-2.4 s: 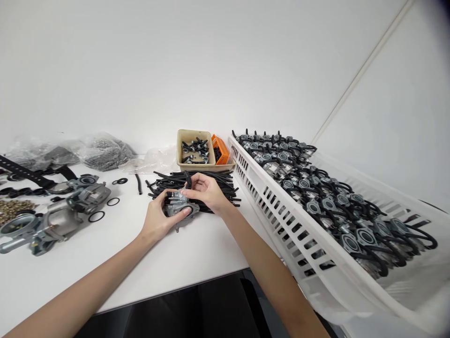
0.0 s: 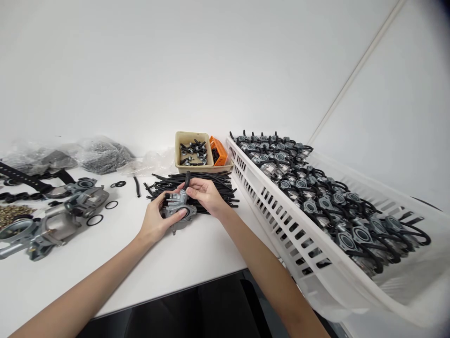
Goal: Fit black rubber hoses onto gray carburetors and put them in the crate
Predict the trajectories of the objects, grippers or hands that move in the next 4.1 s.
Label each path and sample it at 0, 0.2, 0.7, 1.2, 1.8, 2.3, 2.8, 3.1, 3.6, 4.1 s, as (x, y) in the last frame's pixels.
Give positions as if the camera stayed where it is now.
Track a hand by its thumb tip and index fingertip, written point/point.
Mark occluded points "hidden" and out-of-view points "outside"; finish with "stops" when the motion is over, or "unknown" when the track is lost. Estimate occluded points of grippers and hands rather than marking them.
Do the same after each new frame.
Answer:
right hand: (185, 191)/(179, 188) (184, 192)/(181, 188) (182, 192)/(185, 190) (182, 193)/(184, 189) (180, 193)/(186, 189) (185, 190)/(184, 188) (182, 192)/(187, 188) (181, 193)/(185, 188) (178, 194)/(174, 183) (176, 196)/(173, 194)

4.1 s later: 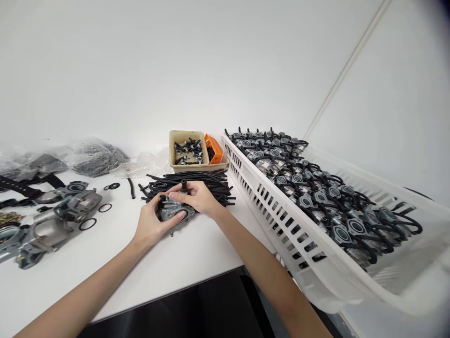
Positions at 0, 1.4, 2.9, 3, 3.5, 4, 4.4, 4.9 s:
short curved black hose: (184, 186) (178, 180) (178, 180) (177, 179) (174, 177) (185, 183) (185, 183) (175, 179)
right hand: (169, 196)/(167, 194) (178, 194)/(183, 190) (178, 187)/(175, 191) (180, 185)/(177, 190) (177, 193)/(183, 188) (170, 199)/(167, 188) (169, 200)/(170, 194) (180, 188)/(180, 188)

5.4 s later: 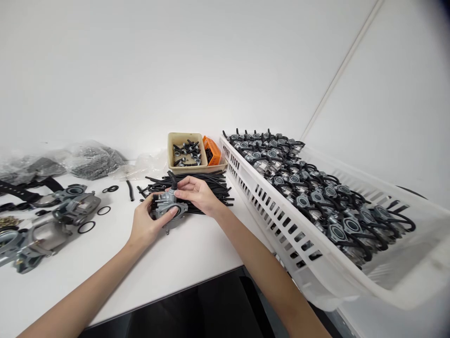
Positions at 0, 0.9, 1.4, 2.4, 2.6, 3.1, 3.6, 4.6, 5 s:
gray carburetor: (169, 207) (173, 211) (170, 209) (172, 213) (171, 212) (172, 213) (170, 213) (160, 198) (161, 197)
short curved black hose: (172, 179) (184, 186) (176, 184) (185, 189) (182, 187) (180, 189) (179, 190) (174, 186) (177, 186)
left hand: (177, 206)/(169, 196) (182, 212)/(173, 197) (180, 210)/(172, 193) (181, 214)/(170, 198) (180, 213)/(170, 198) (182, 215)/(170, 196) (179, 214)/(172, 198) (172, 201)/(146, 186) (169, 201)/(151, 186)
right hand: (175, 194)/(178, 188) (174, 197)/(171, 196) (179, 197)/(180, 193) (168, 211)/(170, 202) (177, 202)/(171, 197) (167, 208)/(173, 192) (178, 205)/(168, 198) (172, 190)/(165, 185) (174, 192)/(168, 187)

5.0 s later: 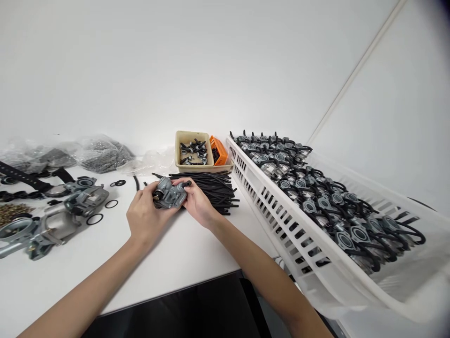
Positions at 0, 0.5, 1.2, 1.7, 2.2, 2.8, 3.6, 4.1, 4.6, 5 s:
gray carburetor: (169, 194) (170, 194) (176, 203) (179, 212) (179, 216) (180, 214) (160, 186) (150, 183) (158, 186) (160, 188)
short curved black hose: (186, 184) (186, 183) (186, 180) (188, 185) (189, 187) (189, 185) (140, 159) (132, 159) (143, 157) (148, 159)
left hand: (176, 198)/(159, 183) (177, 199)/(159, 182) (189, 208)/(174, 191) (184, 210)/(182, 200) (180, 212)/(183, 199) (181, 210)/(182, 200) (153, 186)/(155, 180) (139, 182)/(145, 179) (148, 178)/(155, 178) (153, 179)/(157, 180)
right hand: (183, 189)/(177, 184) (182, 189)/(177, 183) (188, 182)/(182, 182) (190, 185)/(181, 188) (190, 187)/(178, 188) (187, 190)/(184, 184) (190, 182)/(188, 171) (202, 178)/(202, 179) (220, 163)/(219, 169) (217, 166)/(215, 168)

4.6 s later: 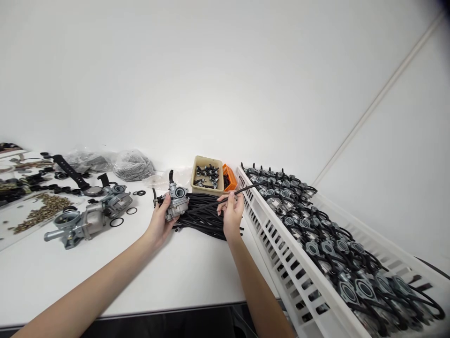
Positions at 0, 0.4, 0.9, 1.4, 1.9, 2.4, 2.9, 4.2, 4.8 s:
long black rubber hose: (240, 191) (235, 195) (227, 198) (203, 223) (233, 186) (253, 196) (228, 195) (223, 211) (222, 225)
right hand: (232, 192)/(230, 196) (229, 194)/(227, 195) (232, 191)/(228, 193) (192, 226)/(194, 224) (223, 199)/(222, 194) (238, 190)/(230, 192) (194, 205)/(196, 209) (190, 211)/(191, 213) (187, 216)/(191, 219)

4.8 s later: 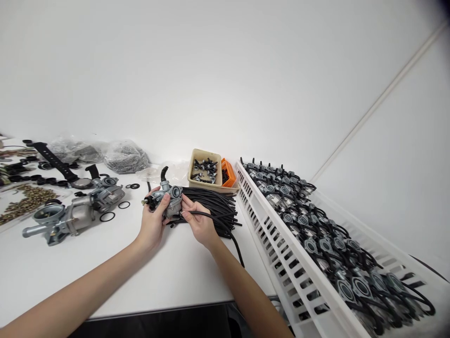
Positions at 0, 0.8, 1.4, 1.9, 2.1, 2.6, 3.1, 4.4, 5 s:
gray carburetor: (172, 201) (169, 201) (171, 200) (175, 201) (175, 202) (173, 201) (170, 200) (163, 199) (170, 200)
long black rubber hose: (221, 223) (218, 224) (220, 223) (206, 191) (202, 186) (203, 195) (206, 207) (205, 218) (204, 199)
right hand: (183, 212)/(187, 215) (180, 211)/(187, 217) (181, 211)/(186, 212) (185, 207)/(202, 197) (185, 208)/(199, 192) (183, 208)/(198, 197) (187, 202)/(196, 217) (178, 212)/(180, 229) (183, 205)/(199, 210)

